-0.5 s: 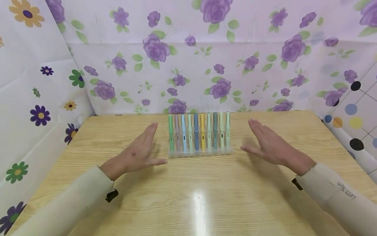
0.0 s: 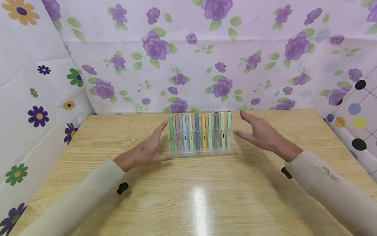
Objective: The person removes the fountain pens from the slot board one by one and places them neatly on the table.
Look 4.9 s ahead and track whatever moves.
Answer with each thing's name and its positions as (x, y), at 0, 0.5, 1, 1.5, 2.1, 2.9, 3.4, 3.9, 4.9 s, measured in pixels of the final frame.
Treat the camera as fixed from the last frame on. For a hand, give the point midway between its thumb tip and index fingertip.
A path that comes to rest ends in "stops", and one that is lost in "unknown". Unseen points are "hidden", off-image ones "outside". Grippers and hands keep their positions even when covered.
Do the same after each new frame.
pale mint green fountain pen: (229, 130) (229, 130) (230, 131) (230, 129) (237, 131) (241, 141) (242, 145) (242, 145) (238, 146)
right hand: (234, 121) (230, 115) (227, 116) (227, 114) (233, 112) (237, 123) (236, 128) (236, 129) (240, 128)

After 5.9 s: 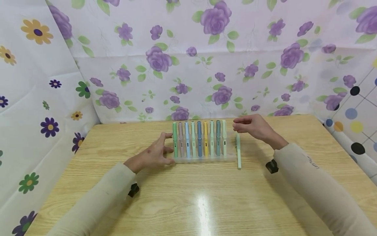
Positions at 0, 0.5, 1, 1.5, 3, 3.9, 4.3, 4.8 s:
cream green fountain pen: (224, 138) (224, 138) (224, 138) (226, 135) (245, 146) (247, 151) stops
right hand: (231, 124) (225, 122) (220, 122) (223, 118) (241, 125) (243, 134) (241, 134) (240, 135)

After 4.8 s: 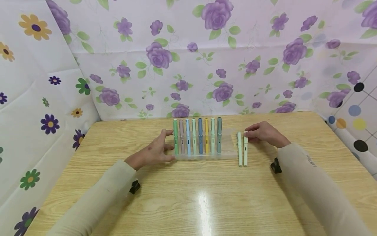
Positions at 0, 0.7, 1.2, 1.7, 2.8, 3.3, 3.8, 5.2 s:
dark teal fountain pen: (219, 135) (219, 135) (219, 135) (219, 135) (219, 135) (219, 135) (219, 135) (233, 133)
right hand: (241, 132) (243, 131) (243, 135) (243, 134) (233, 119) (224, 117) (217, 120) (230, 115)

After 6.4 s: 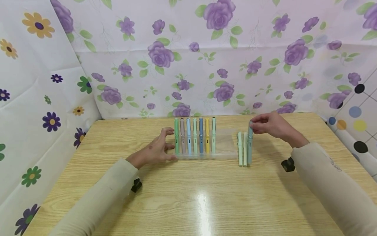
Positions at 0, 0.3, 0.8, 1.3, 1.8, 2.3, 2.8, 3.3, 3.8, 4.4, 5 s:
dark teal fountain pen: (250, 143) (252, 147) (252, 148) stops
right hand: (246, 124) (248, 127) (248, 130) (248, 132) (247, 134) (247, 135) (246, 136) (246, 133) (244, 124) (234, 116) (223, 117)

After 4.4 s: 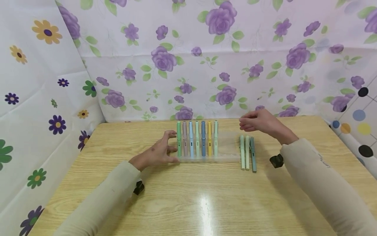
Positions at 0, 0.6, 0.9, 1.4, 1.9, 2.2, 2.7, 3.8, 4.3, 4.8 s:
pale mint green fountain pen: (216, 139) (216, 139) (216, 139) (216, 139) (216, 138) (219, 135) (229, 133) (248, 138) (255, 142) (259, 148)
right hand: (236, 119) (225, 120) (219, 122) (214, 123) (213, 120) (216, 116) (224, 113) (241, 116) (248, 121) (253, 126)

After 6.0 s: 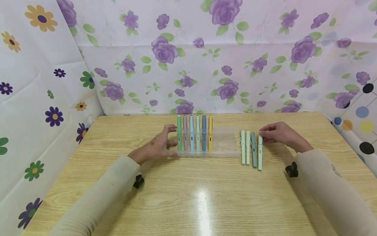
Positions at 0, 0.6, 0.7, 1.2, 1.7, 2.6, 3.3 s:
right hand: (255, 132) (254, 133) (254, 133) (252, 134) (253, 134) (251, 120) (243, 115)

